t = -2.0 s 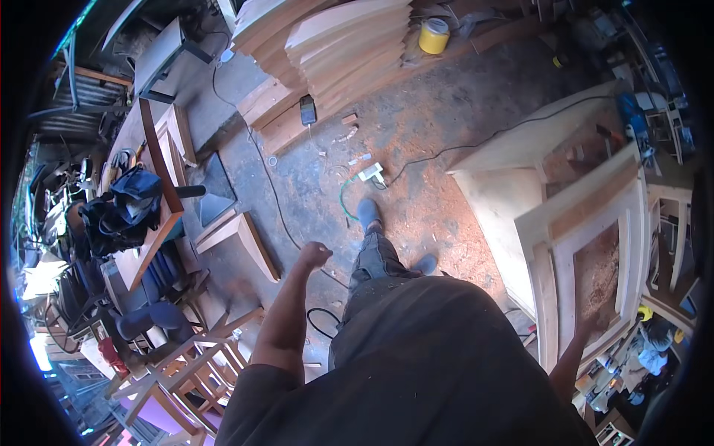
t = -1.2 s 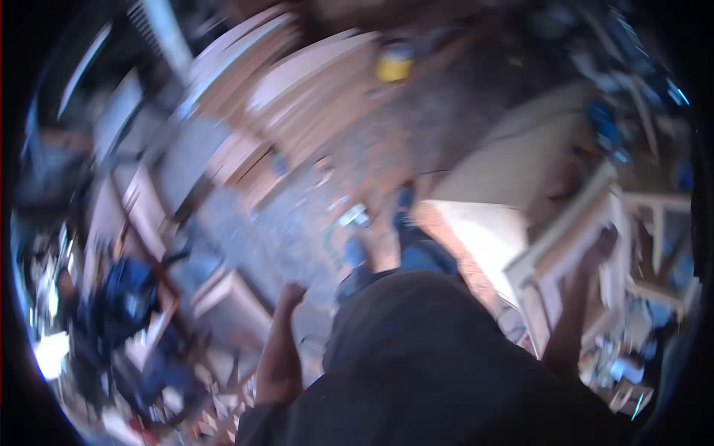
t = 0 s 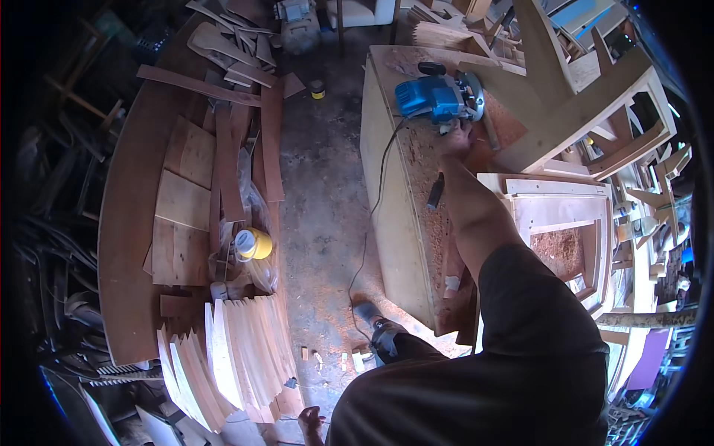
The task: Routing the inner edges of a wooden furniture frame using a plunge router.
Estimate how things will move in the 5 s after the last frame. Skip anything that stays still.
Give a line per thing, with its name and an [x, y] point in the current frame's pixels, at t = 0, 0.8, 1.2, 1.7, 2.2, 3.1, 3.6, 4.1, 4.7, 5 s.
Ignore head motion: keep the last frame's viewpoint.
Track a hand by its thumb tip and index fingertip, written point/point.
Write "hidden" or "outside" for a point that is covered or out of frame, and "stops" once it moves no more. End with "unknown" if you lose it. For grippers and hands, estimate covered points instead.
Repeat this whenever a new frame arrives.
blue corded plunge router: [438, 98] [436, 101] [425, 98] [337, 250] outside [591, 388] [626, 275] [609, 221] [595, 222] [593, 222]
left hand: [316, 409]/[318, 407] [322, 404]/[324, 403] [325, 401]/[328, 400] [330, 380]/[334, 376] outside/[316, 436] [535, 390]/[534, 382] [597, 272]/[596, 264] [603, 205]/[595, 212] [600, 197]/[594, 203] [598, 194]/[592, 200]
right hand: [442, 128]/[453, 119] [435, 131]/[446, 121] [432, 112]/[438, 99] [396, 216]/[386, 180] outside [586, 379]/[599, 364] [629, 265]/[627, 254] [614, 204]/[609, 197] [606, 205]/[602, 196] [602, 207]/[597, 201]

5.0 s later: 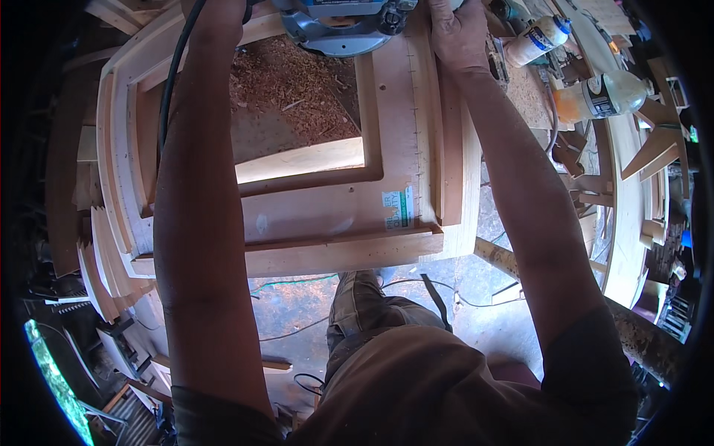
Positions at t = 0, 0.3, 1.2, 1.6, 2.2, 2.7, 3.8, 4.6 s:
blue corded plunge router: [343, 13] [347, 11] [343, 11] [358, 3] outside [365, 1] [371, 3] [354, 2]

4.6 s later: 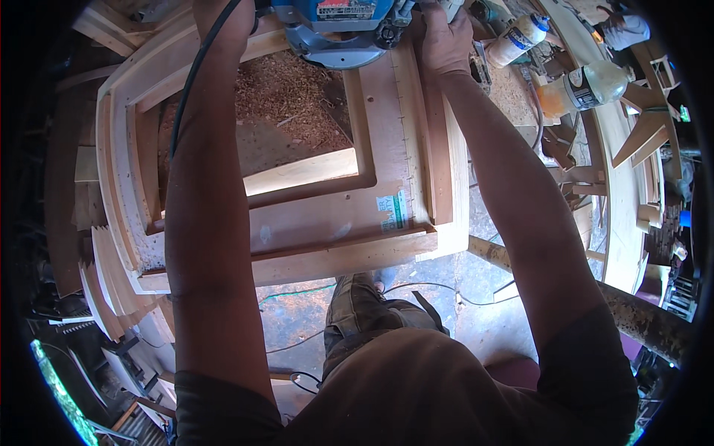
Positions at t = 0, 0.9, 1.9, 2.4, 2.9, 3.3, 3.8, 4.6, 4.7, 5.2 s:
blue corded plunge router: [343, 19] [349, 27] [350, 55] [350, 74] [350, 88] [356, 98] [358, 114] [390, 117] [388, 120] [391, 137]
left hand: outside/[238, 3] outside/[264, 8] [242, 17]/[257, 41] [241, 39]/[256, 62] [240, 54]/[252, 84] [241, 64]/[253, 95] [246, 75]/[258, 100] [257, 96]/[267, 112] [252, 101]/[259, 114] [262, 67]/[278, 85]
right hand: outside [433, 10]/[430, 8] [440, 37]/[438, 30] [436, 53]/[434, 49] [437, 74]/[436, 66] [441, 89]/[437, 78] [442, 100]/[441, 93] [453, 129]/[451, 113] [452, 133]/[451, 117] [452, 164]/[450, 158]

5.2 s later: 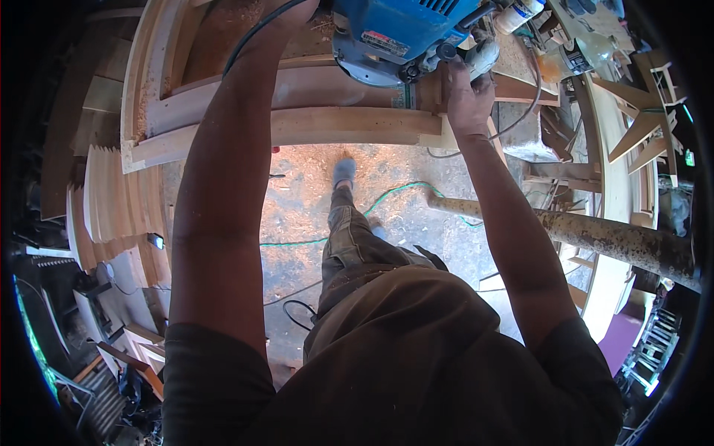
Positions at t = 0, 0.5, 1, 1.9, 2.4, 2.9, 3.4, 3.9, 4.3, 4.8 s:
blue corded plunge router: [402, 30] [407, 24] [414, 25] [417, 33] [418, 37] [423, 39] [421, 42] [431, 43] [417, 57] [382, 53]
left hand: outside outside outside outside outside outside outside outside outside outside/[334, 1]
right hand: [452, 59]/[450, 63] [449, 81]/[445, 87] [441, 98]/[442, 101] [443, 112]/[446, 104] [441, 118]/[446, 108] [440, 123]/[445, 112] [424, 137]/[432, 119] [423, 142]/[436, 117] [421, 138]/[448, 118] [414, 117]/[437, 98]

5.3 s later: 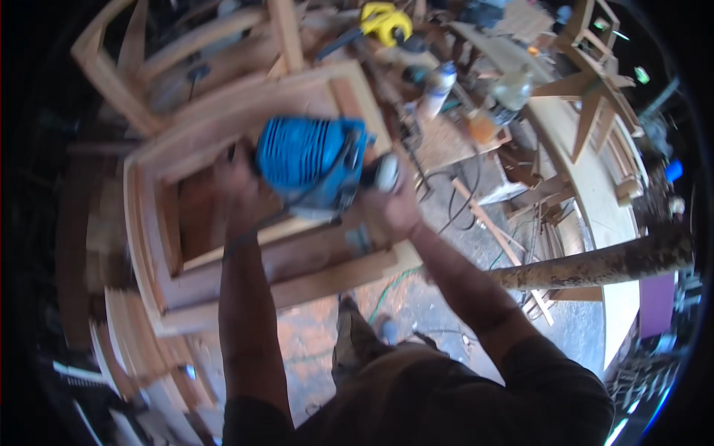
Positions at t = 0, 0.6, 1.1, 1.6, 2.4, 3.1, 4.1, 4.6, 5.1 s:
blue corded plunge router: [311, 163] [311, 126] [303, 132] [332, 118] [322, 116] [311, 117] [324, 136] [341, 154] [364, 174]
left hand: [240, 142]/[250, 151] [241, 109]/[248, 121] [323, 219]/[298, 203] [247, 141]/[242, 137] [251, 120]/[249, 123] [237, 101]/[236, 103] [260, 130]/[260, 134] [270, 160]/[271, 162] [286, 190]/[285, 190]
right hand: [365, 195]/[373, 172] [363, 139]/[365, 126] [360, 133]/[361, 125] [392, 134]/[389, 125] [374, 103]/[372, 95] [352, 94]/[351, 100] [376, 117]/[376, 119] [390, 143]/[389, 140] [408, 171]/[412, 155]

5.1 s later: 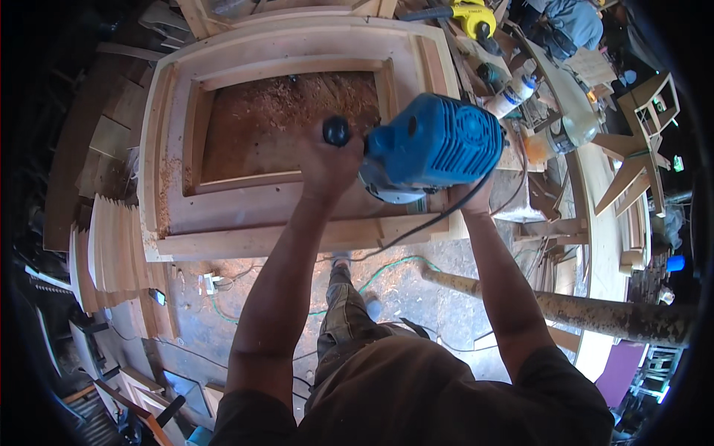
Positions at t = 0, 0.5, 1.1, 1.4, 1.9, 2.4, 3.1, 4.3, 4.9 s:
blue corded plunge router: [430, 147] [414, 88] [392, 52] [390, 56] [389, 56] [389, 56] [402, 52] [412, 78] [414, 92]
left hand: [351, 134]/[350, 133] [343, 72]/[342, 72] [337, 19]/[331, 28] [328, 19]/[327, 21] [328, 18]/[325, 21] [316, 26]/[312, 24] [341, 24]/[339, 30] [344, 55]/[344, 62] [340, 67]/[341, 72]
right hand: [466, 161]/[473, 147] [459, 105]/[457, 102] [443, 43]/[444, 49] [446, 44]/[447, 48] [450, 44]/[449, 50] [447, 38]/[446, 47] [449, 49]/[448, 59] [457, 75]/[454, 83] [460, 91]/[457, 98]

